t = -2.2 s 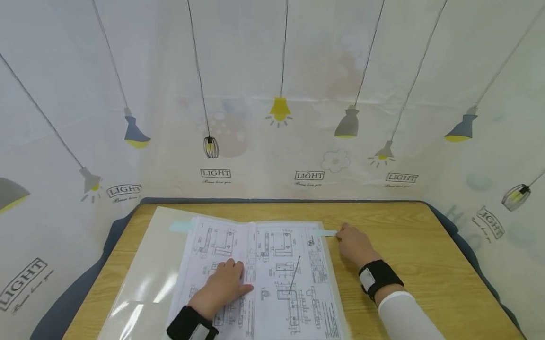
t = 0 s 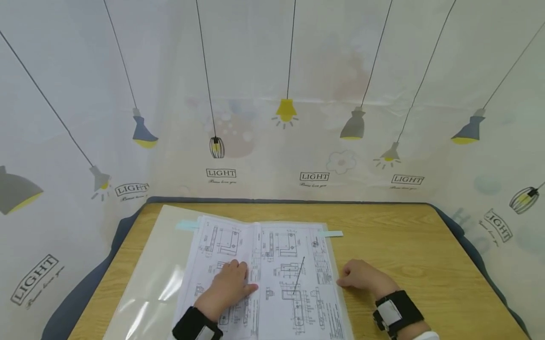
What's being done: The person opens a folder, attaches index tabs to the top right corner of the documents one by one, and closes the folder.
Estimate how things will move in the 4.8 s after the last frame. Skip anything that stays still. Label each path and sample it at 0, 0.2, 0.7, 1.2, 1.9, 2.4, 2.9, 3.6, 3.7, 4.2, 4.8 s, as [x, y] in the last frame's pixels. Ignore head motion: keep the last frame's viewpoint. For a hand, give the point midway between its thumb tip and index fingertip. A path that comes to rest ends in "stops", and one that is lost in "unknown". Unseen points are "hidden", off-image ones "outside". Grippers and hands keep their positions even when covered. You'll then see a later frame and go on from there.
cream document folder: [247, 280] [247, 280] [247, 280] [246, 278] [249, 275] [285, 275] [291, 269] [299, 274] [299, 275] stops
left hand: [254, 277] [254, 279] [208, 261] [138, 273] [161, 259] [253, 280] [277, 288] [285, 288] [286, 290] stops
right hand: [340, 277] [340, 277] [340, 278] [340, 278] [340, 278] [340, 278] [342, 275] [359, 262] [359, 262] [357, 262] [355, 264]

